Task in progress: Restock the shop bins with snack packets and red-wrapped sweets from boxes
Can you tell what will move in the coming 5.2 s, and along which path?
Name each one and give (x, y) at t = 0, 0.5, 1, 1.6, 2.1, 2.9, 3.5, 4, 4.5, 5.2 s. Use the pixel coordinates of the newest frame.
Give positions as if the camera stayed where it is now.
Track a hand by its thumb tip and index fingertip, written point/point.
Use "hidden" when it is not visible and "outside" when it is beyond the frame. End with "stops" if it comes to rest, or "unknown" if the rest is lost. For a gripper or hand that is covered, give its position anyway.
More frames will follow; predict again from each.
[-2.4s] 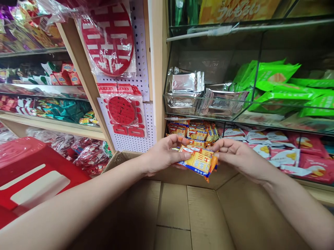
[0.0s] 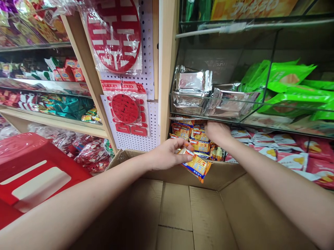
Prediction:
orange and blue snack packet: (196, 165) (196, 166) (196, 165) (195, 148) (222, 133) hidden hidden hidden hidden hidden
left hand: (195, 159)/(192, 153) (196, 159)/(193, 153) (198, 160)/(193, 153) (194, 148)/(189, 135) (191, 143)/(192, 134) (197, 139)/(191, 124) unknown
right hand: (207, 125)/(207, 125) (202, 125)/(201, 122) (198, 123)/(200, 122) (206, 154)/(205, 138) (225, 144)/(229, 132) (209, 128)/(204, 122) (198, 135)/(201, 121) (197, 137)/(202, 125) stops

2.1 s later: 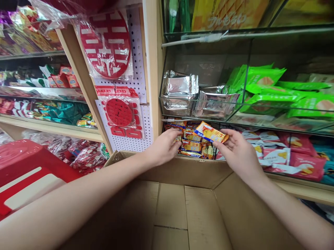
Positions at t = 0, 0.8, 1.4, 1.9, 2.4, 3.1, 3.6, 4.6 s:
left hand: (181, 143)/(183, 135) (189, 140)/(183, 125) unknown
right hand: (213, 143)/(217, 132) (199, 129)/(195, 123) (190, 135)/(192, 122) (189, 138)/(193, 126) (189, 138)/(194, 126) (189, 138)/(194, 126) (190, 138)/(194, 125) (191, 136)/(193, 125)

